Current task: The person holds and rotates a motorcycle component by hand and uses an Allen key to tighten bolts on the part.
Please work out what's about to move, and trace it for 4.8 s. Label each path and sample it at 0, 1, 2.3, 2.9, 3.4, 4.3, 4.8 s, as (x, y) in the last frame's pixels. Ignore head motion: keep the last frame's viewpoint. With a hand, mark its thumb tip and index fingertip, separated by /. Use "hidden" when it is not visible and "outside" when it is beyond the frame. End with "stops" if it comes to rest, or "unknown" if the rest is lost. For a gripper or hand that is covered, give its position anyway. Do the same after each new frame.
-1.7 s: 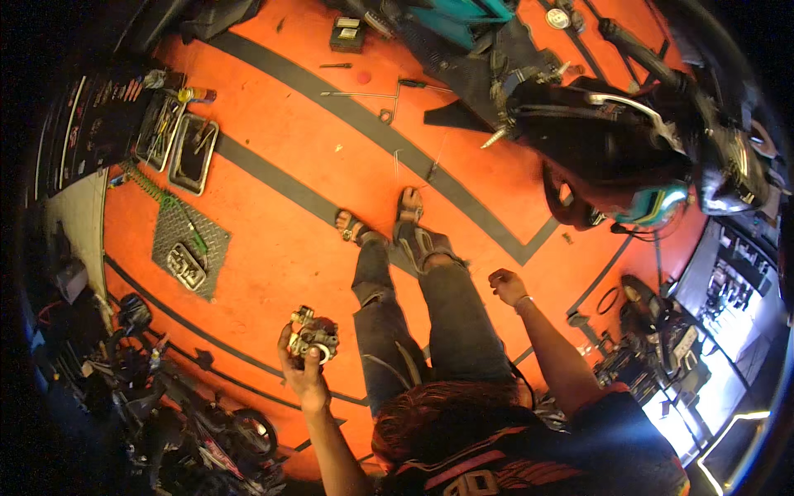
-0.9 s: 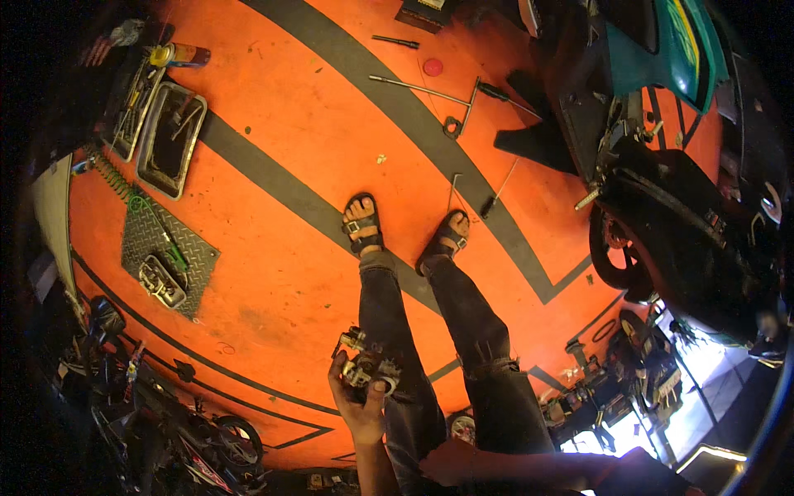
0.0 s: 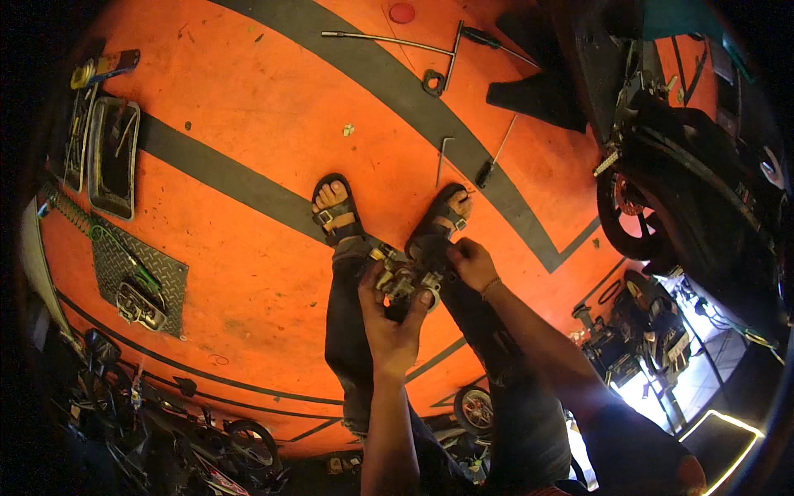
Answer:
metal throttle body: (406, 280) (412, 265) (507, 166) (513, 152) (497, 137) (490, 125) (482, 119)
L-shaped steel Allen key: (440, 159) (444, 145) (642, 129) (624, 196) (577, 186) (626, 141) (634, 121)
left hand: (429, 292)/(384, 260) (426, 284)/(390, 248) (527, 205)/(468, 113) (534, 165)/(493, 108) (522, 151)/(462, 88) (505, 116)/(462, 68) (493, 100)/(460, 67)
right hand: (449, 254)/(454, 253) (434, 164)/(437, 156) (638, 137)/(644, 131) (579, 199)/(574, 179) (536, 190)/(537, 180) (601, 130)/(596, 131) (630, 136)/(629, 127)

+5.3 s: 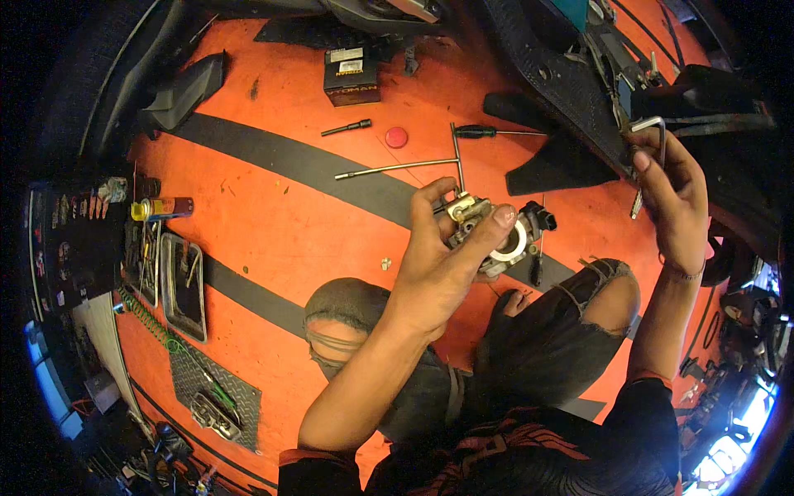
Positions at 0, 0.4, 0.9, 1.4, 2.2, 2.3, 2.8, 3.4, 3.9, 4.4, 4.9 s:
metal throttle body: (496, 234) (506, 245) (489, 259) (489, 251) (503, 248) (507, 248) (511, 248) (513, 249) (499, 253) (464, 213) (470, 219)
L-shaped steel Allen key: (660, 139) (521, 200) (487, 235) (487, 240) (640, 257) (648, 256) (617, 265) (599, 306) (585, 300) (474, 294) (533, 272)
left hand: (497, 203)/(458, 187) (448, 187)/(501, 198) (433, 196)/(480, 200) (431, 200)/(468, 194) (553, 275)/(498, 205) (552, 275)/(499, 204) (550, 270)/(500, 206) (550, 269)/(497, 211) (537, 275)/(485, 216) (498, 264)/(456, 202) (449, 251)/(423, 206)
right hand: (634, 159)/(628, 143) (536, 236)/(523, 207) (536, 246)/(515, 228) (514, 259)/(499, 228) (608, 281)/(597, 241) (607, 277)/(596, 239) (596, 320)/(590, 252) (592, 343)/(590, 288) (549, 333)/(575, 277) (501, 329)/(504, 308) (532, 311)/(531, 297)

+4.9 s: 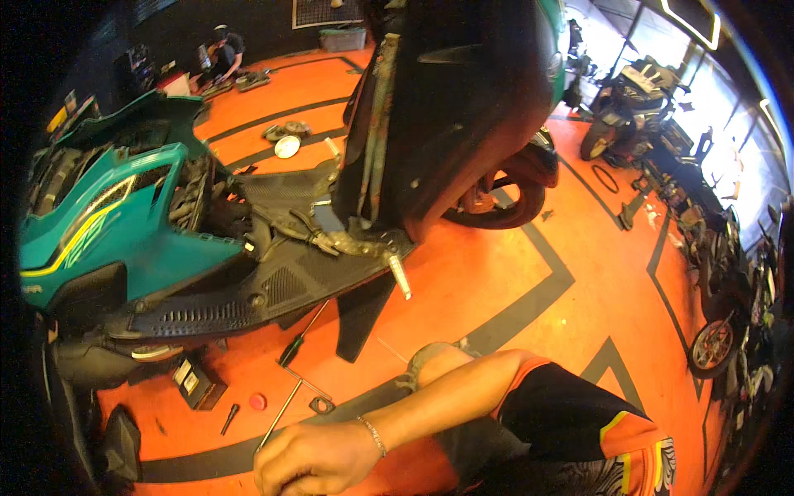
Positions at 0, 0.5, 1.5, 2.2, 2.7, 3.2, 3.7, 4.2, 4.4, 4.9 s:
metal throttle body: (285, 459) (290, 460) (293, 463) (274, 468) (283, 465) (292, 485) (290, 495) (294, 491) (280, 482) (274, 468)
L-shaped steel Allen key: outside (289, 468) (279, 470) (271, 460) (257, 431) (218, 474) (220, 491) (245, 493) (234, 474) (270, 460)
left hand: (306, 475)/(276, 460) (311, 455)/(269, 444) (307, 456)/(275, 448) (262, 464)/(254, 457) (275, 465)/(262, 458) (263, 475)/(265, 463) (261, 485)/(262, 469) (270, 479)/(256, 463) (272, 473)/(254, 461) (264, 464)/(253, 454)
right hand: outside (294, 495)/(278, 478) (287, 486)/(282, 479) (279, 474)/(254, 441) (270, 458)/(245, 436) (257, 486)/(239, 474) outside/(240, 488) (261, 493)/(252, 485) (264, 489)/(241, 478) (269, 476)/(257, 469)

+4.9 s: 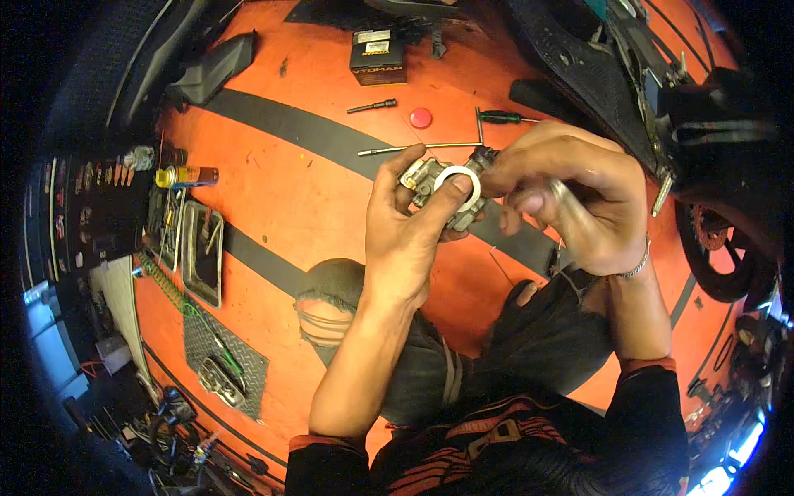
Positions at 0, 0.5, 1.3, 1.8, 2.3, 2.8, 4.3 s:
L-shaped steel Allen key: (556, 192) (559, 179) (538, 187) (546, 182) (557, 203) (549, 186) (562, 194)
left hand: (460, 176)/(426, 153) (463, 172)/(423, 149) (466, 173)/(422, 144) (466, 173)/(420, 142) (462, 169)/(420, 139) (463, 173)/(415, 140) (470, 174)/(420, 144)
right hand: (514, 201)/(513, 179) (515, 201)/(505, 165) (529, 197)/(517, 178) (537, 195)/(541, 169) (519, 227)/(517, 194) (564, 203)/(585, 166) (516, 218)/(527, 182)

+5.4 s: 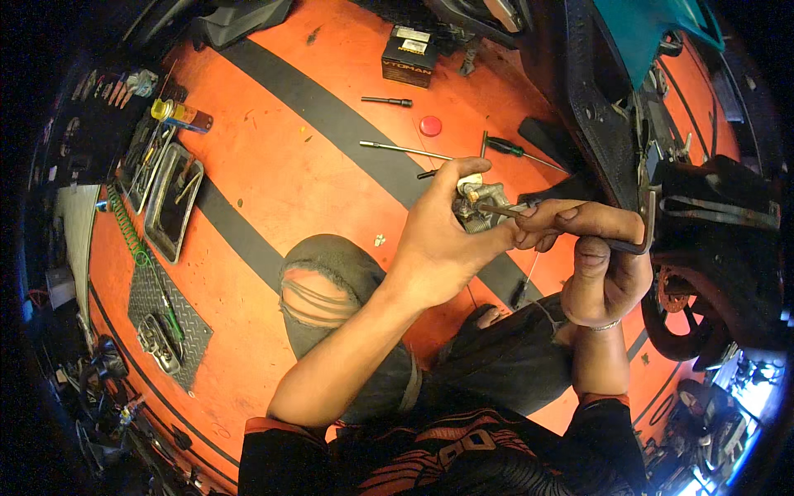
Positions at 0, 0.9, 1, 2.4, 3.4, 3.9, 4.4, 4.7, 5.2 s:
metal throttle body: (479, 205) (480, 208) (480, 208) (482, 198) (463, 192) (471, 201) (478, 215) (474, 209) (483, 223)
L-shaped steel Allen key: (583, 236) (575, 262) (578, 259) (503, 288) (515, 271) (531, 244) (563, 279) (576, 273) (572, 285)
left hand: (519, 230)/(487, 175) (518, 235)/(489, 177) (519, 234)/(490, 177) (502, 221)/(486, 181) (486, 231)/(469, 181) (499, 237)/(478, 187) (513, 256)/(495, 188) (511, 247)/(495, 182) (515, 253)/(499, 188)
right hand: (584, 239)/(555, 219) (513, 280)/(532, 242) (513, 279)/(531, 236) (515, 271)/(516, 246) (503, 283)/(508, 255) (516, 266)/(531, 248) (510, 284)/(532, 246) (510, 261)/(550, 196) (536, 310)/(539, 236)

